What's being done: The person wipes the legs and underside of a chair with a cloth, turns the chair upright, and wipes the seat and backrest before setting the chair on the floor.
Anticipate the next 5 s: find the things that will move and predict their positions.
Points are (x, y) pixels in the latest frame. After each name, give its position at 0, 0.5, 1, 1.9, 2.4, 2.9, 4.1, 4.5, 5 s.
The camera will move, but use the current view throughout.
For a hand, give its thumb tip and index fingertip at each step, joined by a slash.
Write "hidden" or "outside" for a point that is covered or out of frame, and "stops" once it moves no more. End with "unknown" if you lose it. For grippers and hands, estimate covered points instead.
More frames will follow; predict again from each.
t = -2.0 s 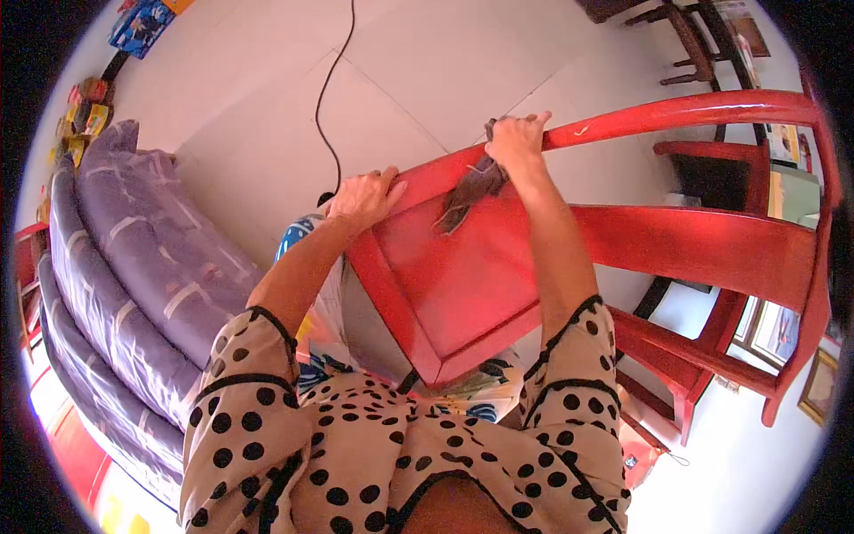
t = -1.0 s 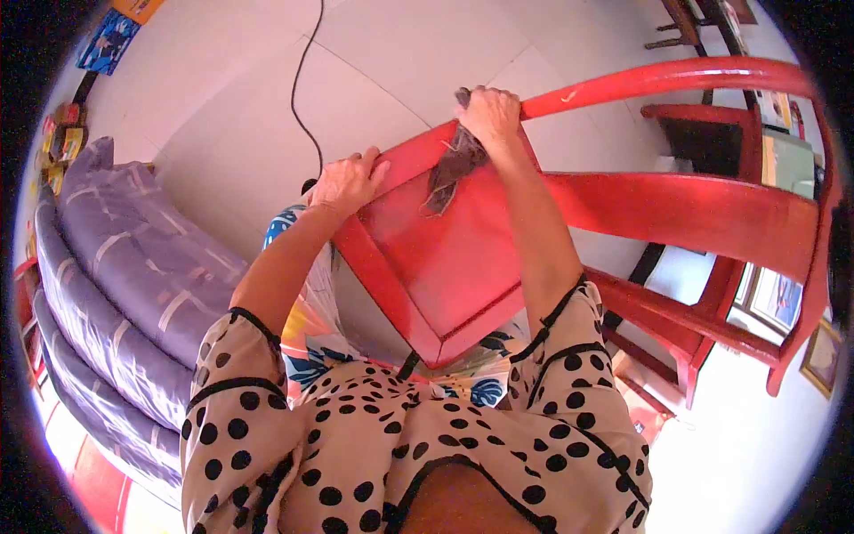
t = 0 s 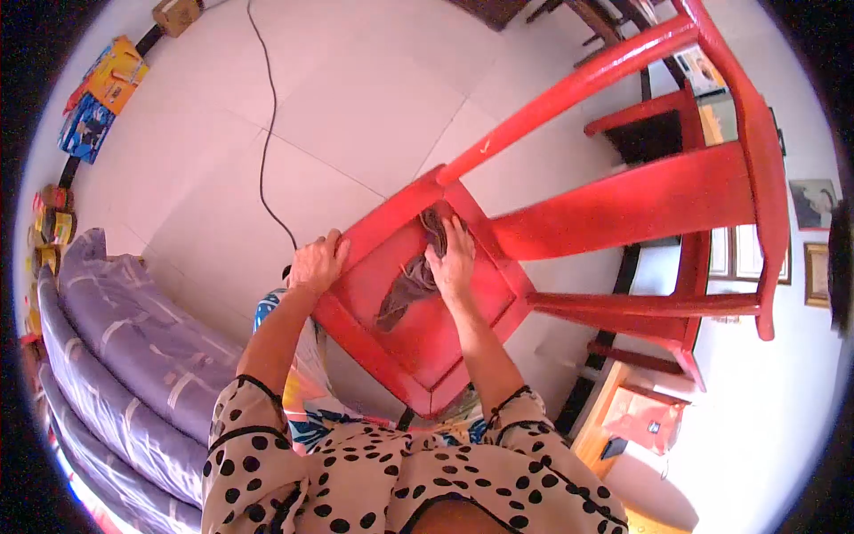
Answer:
dark brown cloth: (415, 274) (409, 312) (438, 335) stops
right hand: (430, 247)/(447, 219) (410, 307)/(421, 277) (457, 325)/(477, 300) stops

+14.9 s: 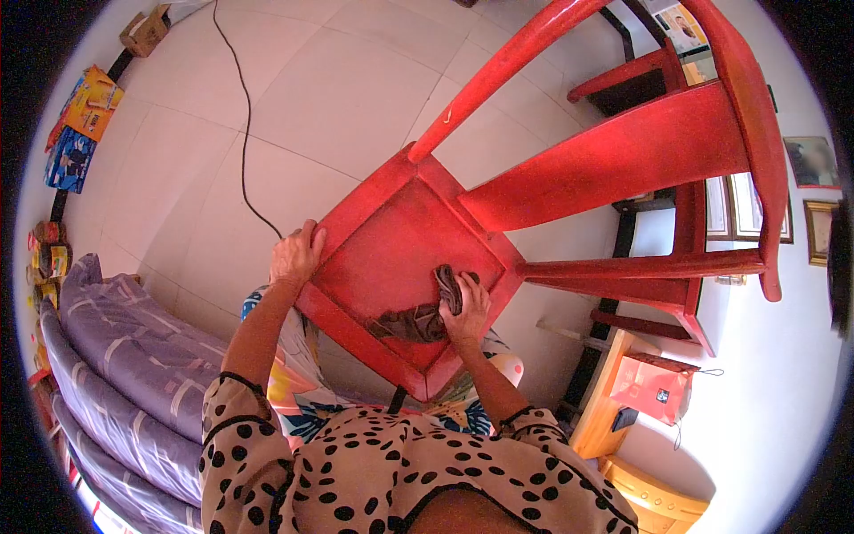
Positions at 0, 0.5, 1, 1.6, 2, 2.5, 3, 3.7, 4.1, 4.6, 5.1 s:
red wooden chair: (479, 212) (479, 212) (479, 212) (478, 213) (477, 213) (472, 213) (467, 209) (480, 218) (490, 229) (482, 216) (504, 205)
dark brown cloth: (426, 316) (426, 316) (426, 315) (426, 315) (425, 317) (420, 299) (389, 224) (388, 314) (422, 365) (595, 305) (597, 300)
left hand: (322, 231)/(312, 229) (322, 231)/(312, 228) (322, 232)/(312, 229) (322, 232)/(312, 228) (322, 232)/(312, 228) (322, 231)/(311, 228) (321, 232)/(311, 226) (314, 229)/(310, 223) (329, 301)/(315, 278) (339, 314)/(321, 295) (345, 273)/(334, 263)
right hand: (446, 303)/(460, 277) (445, 302)/(460, 277) (445, 301)/(460, 277) (445, 302)/(460, 277) (442, 303)/(460, 276) (432, 273)/(450, 248) (389, 179)/(401, 155) (357, 343)/(337, 322) (423, 380)/(422, 356) (634, 299)/(655, 275) (626, 305)/(635, 282)

